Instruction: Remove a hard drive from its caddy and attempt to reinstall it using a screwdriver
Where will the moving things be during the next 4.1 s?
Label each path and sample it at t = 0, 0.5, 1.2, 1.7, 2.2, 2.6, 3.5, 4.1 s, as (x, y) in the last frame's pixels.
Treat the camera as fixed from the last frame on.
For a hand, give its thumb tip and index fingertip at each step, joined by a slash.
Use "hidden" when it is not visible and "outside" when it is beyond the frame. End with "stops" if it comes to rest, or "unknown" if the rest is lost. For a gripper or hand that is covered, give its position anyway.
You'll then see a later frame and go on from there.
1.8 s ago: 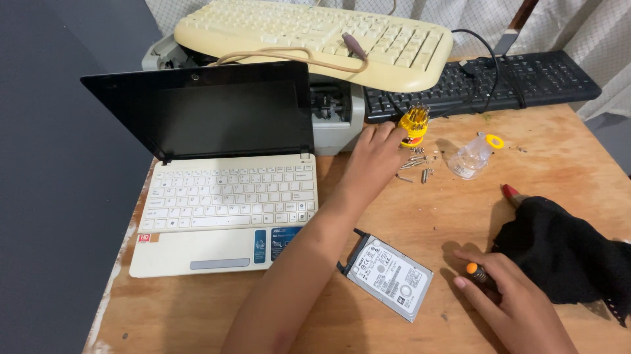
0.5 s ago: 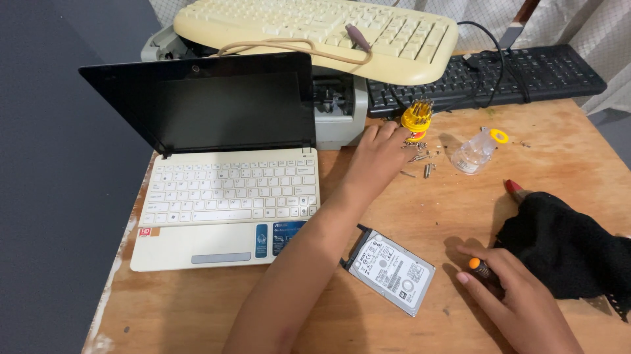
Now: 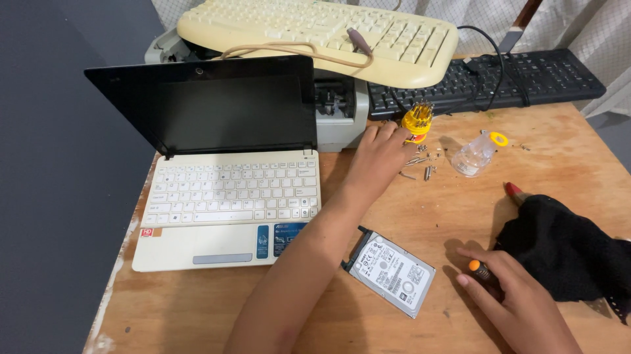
orange and black screwdriver: (483, 274) (483, 274) (484, 266) (503, 179) (484, 186) (485, 186) (488, 180) (538, 169)
small metal screwdriver bit: hidden hidden hidden hidden hidden hidden (434, 175) (481, 159)
left hand: (394, 153)/(407, 149) (390, 152)/(403, 150) (414, 164)/(405, 150) (396, 166)/(403, 168) (413, 178)/(418, 184) (412, 178)/(417, 184) (420, 179)/(423, 162) (374, 302)/(400, 250)
right hand: (462, 281)/(456, 251) (461, 281)/(460, 255) (471, 277)/(459, 240) (514, 183)/(522, 167) (494, 190)/(506, 177) (492, 190)/(507, 178) (513, 181)/(519, 167) (533, 177)/(583, 150)

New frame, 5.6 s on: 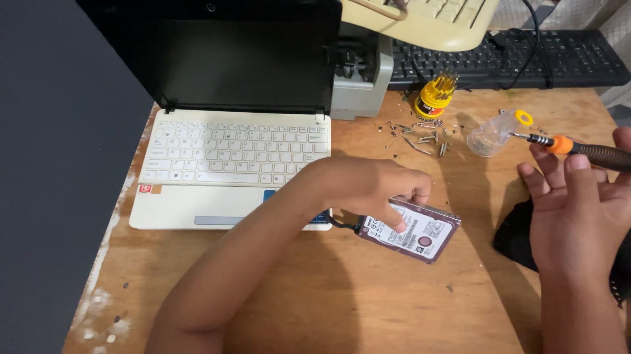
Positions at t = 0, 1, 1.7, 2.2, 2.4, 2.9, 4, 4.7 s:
hard drive in perforated metal caddy: (406, 228) (406, 200) (396, 203) (400, 203) (402, 204) (441, 154) (417, 40) (428, 83)
orange and black screwdriver: (580, 150) (585, 165) (579, 164) (579, 164) (583, 164) (529, 193) (515, 178) (411, 160)
small metal screwdriver bit: (520, 136) (523, 158) (519, 157) (519, 158) (521, 159) (485, 224) hidden hidden
left hand: (397, 227)/(411, 206) (387, 193)/(425, 190) (397, 228)/(404, 200) (395, 236)/(421, 176) (396, 238)/(406, 186) (456, 160)/(436, 131) (387, 28)/outside (409, 63)/(412, 33)
right hand: (575, 156)/(618, 134) (587, 167)/(617, 142) (584, 167)/(610, 143) (584, 168)/(614, 142) (585, 171)/(615, 142) (530, 187)/(553, 155) (485, 163)/(487, 161) (393, 163)/(396, 155)

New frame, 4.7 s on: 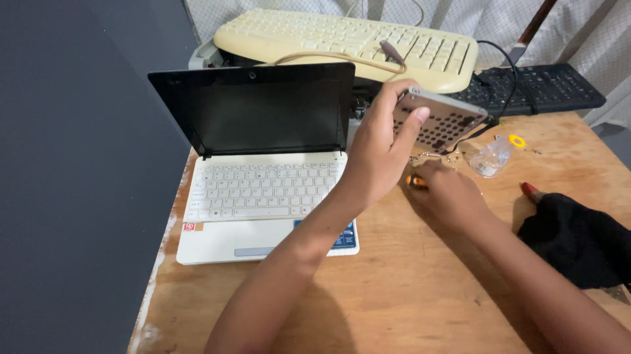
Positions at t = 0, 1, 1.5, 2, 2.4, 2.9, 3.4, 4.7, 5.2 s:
hard drive in perforated metal caddy: (437, 121) (460, 178) (457, 179) (454, 177) (453, 178) stops
orange and black screwdriver: (424, 185) (487, 185) (477, 195) (467, 193) (474, 190) (464, 193) (468, 188) (466, 187) (461, 189)
left hand: (419, 107)/(418, 85) (443, 179)/(445, 166) (444, 179)/(444, 165) (437, 175)/(439, 164) (442, 175)/(440, 166) (439, 176)/(437, 163) (437, 175)/(436, 161) (439, 175)/(434, 165) (433, 177)/(435, 162)
right hand: (407, 189)/(409, 181) (458, 172)/(460, 166) (452, 175)/(456, 172) (449, 172)/(449, 166) (452, 173)/(453, 165) (448, 172)/(449, 168) (447, 168)/(450, 164) (444, 172)/(446, 164) (450, 170)/(443, 164)

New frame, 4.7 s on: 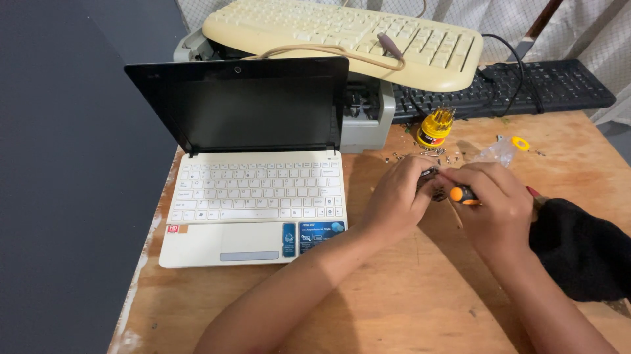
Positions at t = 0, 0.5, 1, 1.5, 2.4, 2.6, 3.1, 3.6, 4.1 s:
hard drive in perforated metal caddy: (449, 185) (448, 185) (451, 186) (454, 187) (454, 191) (454, 193) (459, 191) stops
orange and black screwdriver: (466, 195) (461, 196) (472, 194) (477, 197) (477, 191) (488, 187) (568, 154) (535, 163) (533, 163)
small metal screwdriver bit: hidden hidden hidden hidden hidden hidden (485, 153) (463, 177) (461, 177)
left hand: (438, 181)/(433, 170) (432, 182)/(434, 166) (441, 182)/(437, 162) (438, 182)/(445, 164) (438, 186)/(437, 168) (441, 188)/(439, 169) (447, 191)/(441, 172) (451, 194)/(446, 175) (452, 194)/(446, 176)
right hand: (444, 177)/(446, 169) (450, 175)/(443, 170) (443, 176)/(447, 168) (448, 179)/(453, 173) (443, 180)/(451, 173) (454, 176)/(462, 173) (565, 156)/(604, 144) (528, 167)/(572, 144) (526, 164)/(565, 140)

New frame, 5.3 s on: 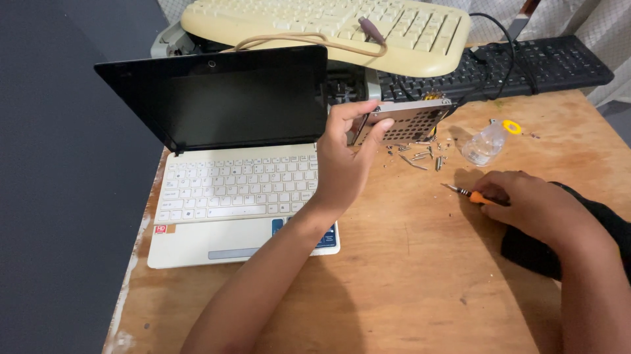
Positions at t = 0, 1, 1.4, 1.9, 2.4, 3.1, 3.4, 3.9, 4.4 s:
hard drive in perforated metal caddy: (405, 121) (405, 125) (402, 124) (392, 120) (388, 120) (387, 123) stops
orange and black screwdriver: (490, 201) hidden hidden (468, 205) (463, 203) (463, 203) (463, 203) (463, 203) hidden
small metal screwdriver bit: (449, 187) (430, 187) (422, 187) (412, 194) (438, 171) hidden hidden hidden hidden
left hand: (388, 124)/(373, 106) (390, 130)/(375, 111) (385, 127)/(370, 110) (375, 126)/(359, 112) stops
right hand: (488, 210)/(478, 197) (447, 173)/(444, 169) (427, 192)/(426, 190) (418, 200)/(421, 191) (442, 178)/(443, 172) (428, 143)/(428, 130) (435, 146)/(434, 140) (436, 150)/(431, 137) (429, 175)/(422, 169)

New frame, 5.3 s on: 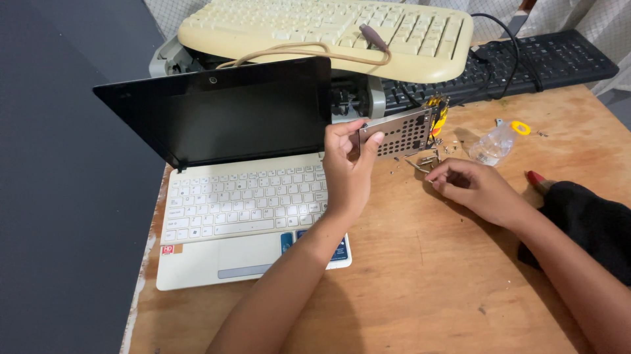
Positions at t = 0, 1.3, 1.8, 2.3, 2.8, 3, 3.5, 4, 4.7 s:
hard drive in perforated metal caddy: (397, 133) (409, 144) (427, 160) (429, 157) (429, 159) (429, 160) (430, 162) stops
orange and black screwdriver: hidden (482, 187) (487, 90) (462, 100) (458, 107) (449, 108) (449, 109) (447, 108) (446, 115)
small metal screwdriver bit: (430, 180) (432, 195) (430, 144) (415, 144) (411, 146) (411, 147) (411, 148) stops
left hand: (380, 137)/(361, 125) (393, 147)/(382, 133) (414, 163)/(405, 148) (414, 162)/(404, 146) (415, 162)/(404, 145) (414, 165)/(403, 147) stops
right hand: (436, 184)/(428, 183) (499, 203)/(477, 185) (481, 108)/(543, 35) (464, 114)/(508, 52) (456, 125)/(499, 65) (451, 129)/(485, 72) (460, 122)/(478, 72) (478, 106)/(474, 63) (471, 114)/(474, 76)

